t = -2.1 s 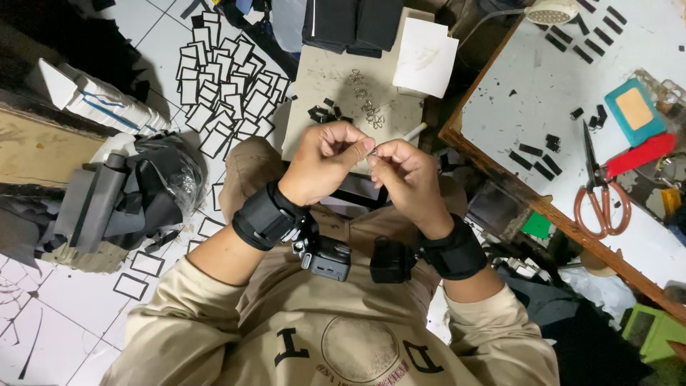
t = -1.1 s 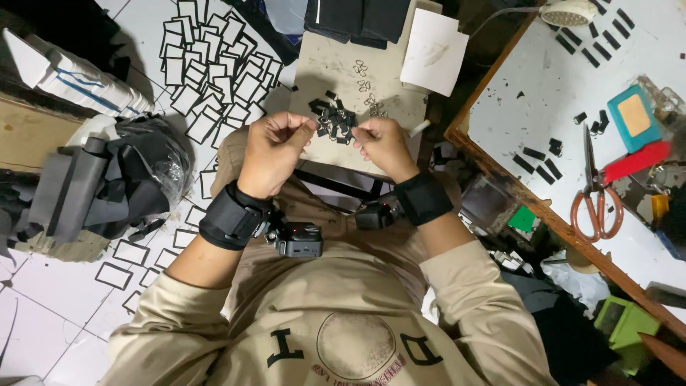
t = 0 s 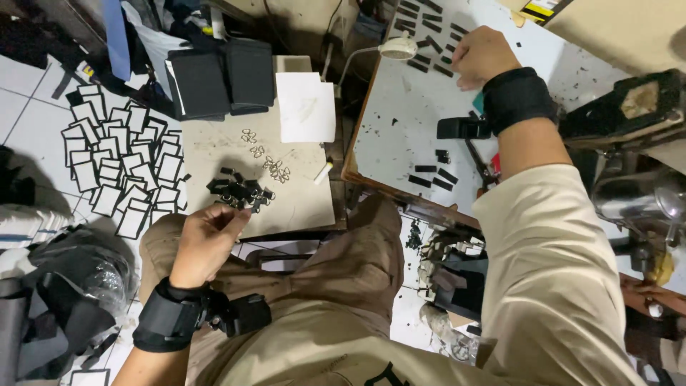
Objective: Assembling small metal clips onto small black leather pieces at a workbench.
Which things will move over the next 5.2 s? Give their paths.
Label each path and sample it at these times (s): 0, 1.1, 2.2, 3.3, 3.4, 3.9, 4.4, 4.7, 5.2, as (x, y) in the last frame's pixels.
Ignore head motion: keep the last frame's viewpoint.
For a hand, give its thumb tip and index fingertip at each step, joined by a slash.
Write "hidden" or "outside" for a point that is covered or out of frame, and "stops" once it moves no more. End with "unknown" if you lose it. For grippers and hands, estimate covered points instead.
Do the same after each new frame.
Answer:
small black leather strip: (443, 71) hidden (453, 40) (274, 211) (273, 208) (264, 202) (262, 206) (263, 207) (272, 217)
small metal ring clip: hidden hidden hidden (268, 216) (267, 214) hidden hidden hidden (283, 221)
left hand: (243, 213)/(243, 223) (255, 162)/(255, 164) (258, 162)/(247, 159) (259, 217)/(267, 208) (260, 214)/(267, 204) (257, 212)/(261, 211) (251, 221)/(254, 204) (255, 224)/(259, 210) (251, 222)/(258, 218)
right hand: (461, 64)/(457, 63) (429, 82)/(440, 81) (454, 53)/(457, 48) (276, 221)/(277, 218) (276, 219)/(275, 218) (270, 210)/(267, 210) (268, 217)/(264, 213) (269, 216)/(267, 213) (260, 229)/(258, 213)

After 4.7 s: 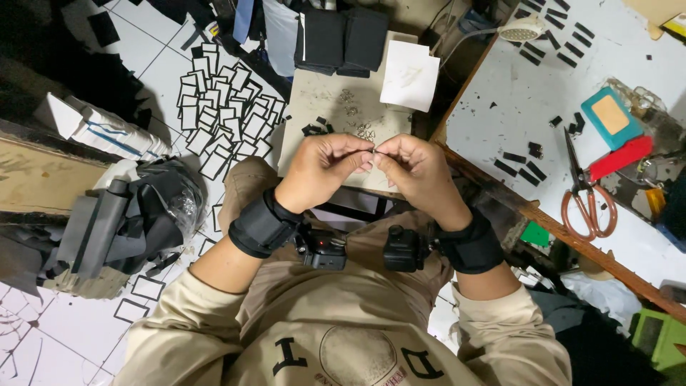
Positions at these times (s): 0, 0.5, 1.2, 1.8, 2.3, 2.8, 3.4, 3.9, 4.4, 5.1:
small metal ring clip: hidden (391, 165) (378, 162) (374, 159) (375, 160) stops
right hand: (378, 159)/(376, 158) (369, 166)/(372, 151) (370, 167)/(376, 144) (378, 165)/(380, 151) (381, 165)/(384, 159) (381, 166)/(383, 164) (382, 166)/(384, 164) (383, 166)/(386, 165) (377, 168)/(380, 161) (381, 171)/(384, 172)

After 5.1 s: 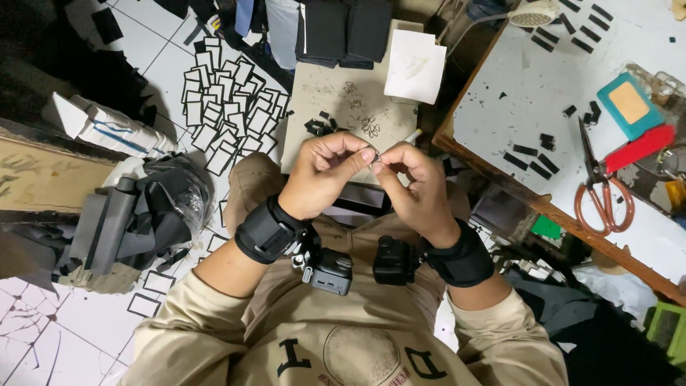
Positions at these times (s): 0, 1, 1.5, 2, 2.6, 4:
small black leather strip: (376, 157) (350, 154) hidden hidden hidden hidden
left hand: (368, 155)/(372, 155) (294, 150)/(297, 149) (302, 148)/(305, 154) (319, 151)/(319, 163) (336, 139)/(334, 138) (336, 146)/(335, 146)
right hand: (379, 168)/(382, 169) (353, 153)/(353, 153) (417, 135)/(430, 140) (608, 56)/(602, 55) (579, 85)/(590, 71) unknown

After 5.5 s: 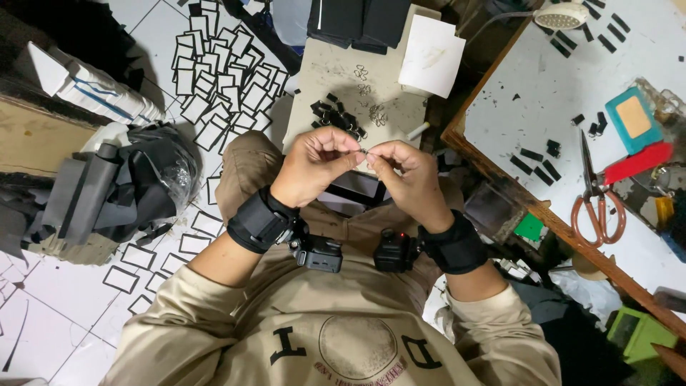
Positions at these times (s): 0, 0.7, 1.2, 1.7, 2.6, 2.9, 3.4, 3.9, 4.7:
small black leather strip: (364, 153) (376, 165) (377, 168) (373, 159) stops
small metal ring clip: (361, 157) (374, 166) (384, 173) (382, 164) (369, 160) (368, 162) (369, 164) (371, 165) hidden
left hand: (359, 158)/(359, 153) (360, 163)/(367, 161) (362, 162)/(359, 162) (356, 154)/(357, 156) (364, 155)/(369, 150) stops
right hand: (373, 160)/(372, 157) (365, 166)/(365, 151) (365, 168)/(370, 151) (369, 167)/(374, 151) (376, 165)/(377, 159) (378, 163)/(378, 161) (378, 162)/(381, 164) (379, 161)/(383, 165) (373, 163)/(378, 156)

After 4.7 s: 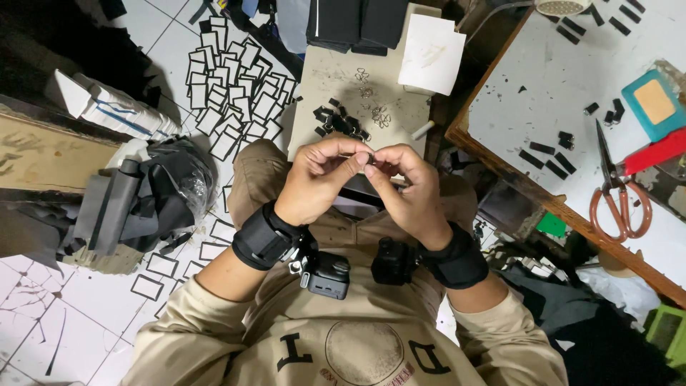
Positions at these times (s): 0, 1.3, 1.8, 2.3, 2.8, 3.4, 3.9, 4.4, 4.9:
small black leather strip: (371, 159) (367, 161) (363, 157) (357, 154) (353, 142) hidden hidden hidden hidden
small black leather strip: (568, 34) (568, 34) (568, 34) (568, 34) (568, 34) (568, 34) (568, 34) (525, 32) (557, 10)
small metal ring clip: hidden (365, 163) (358, 152) (351, 150) hidden hidden hidden hidden hidden
left hand: (361, 159)/(369, 155) (360, 158)/(364, 159) (357, 157)/(360, 160) (333, 150)/(337, 150) (318, 148)/(319, 150) (339, 145)/(332, 159) (355, 146)/(351, 145) (355, 130)/(341, 118) (343, 117)/(341, 118)
right hand: (371, 168)/(375, 161) (369, 170)/(372, 171) (367, 167)/(367, 169) (362, 163)/(361, 164) (359, 138)/(364, 144) (607, 51)/(614, 58) (556, 51)/(567, 45) (538, 62)/(556, 53) (551, 58)/(558, 49)

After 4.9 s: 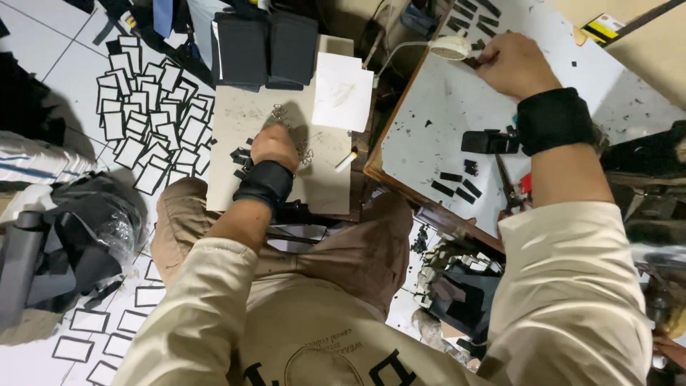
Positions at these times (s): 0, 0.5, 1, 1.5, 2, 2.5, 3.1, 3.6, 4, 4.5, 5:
small black leather strip: (472, 62) (565, 146) (305, 253) (288, 269) (293, 282) (290, 279) (280, 277) (296, 270) (307, 263) (309, 262) (313, 258)
small metal ring clip: hidden hidden (318, 180) (327, 193) (336, 207) (331, 205) (315, 206) (318, 208) (320, 210) (317, 211) hidden
left hand: (284, 141)/(283, 141) (294, 140)/(287, 138) (312, 176)/(317, 175) (308, 196)/(311, 189) (309, 198)/(315, 198) (304, 199)/(310, 196) (308, 202)/(314, 197) (307, 204)/(316, 199) (307, 208)/(319, 203) (310, 211)/(322, 205) (313, 211)/(320, 205)
right hand: (479, 73)/(484, 63) (510, 101)/(514, 95) (333, 191)/(336, 189) (326, 198)/(328, 196) (314, 209)/(316, 191) (313, 209)/(320, 189) (323, 211)/(324, 202) (331, 208)/(329, 201) (327, 211)/(330, 206) stops

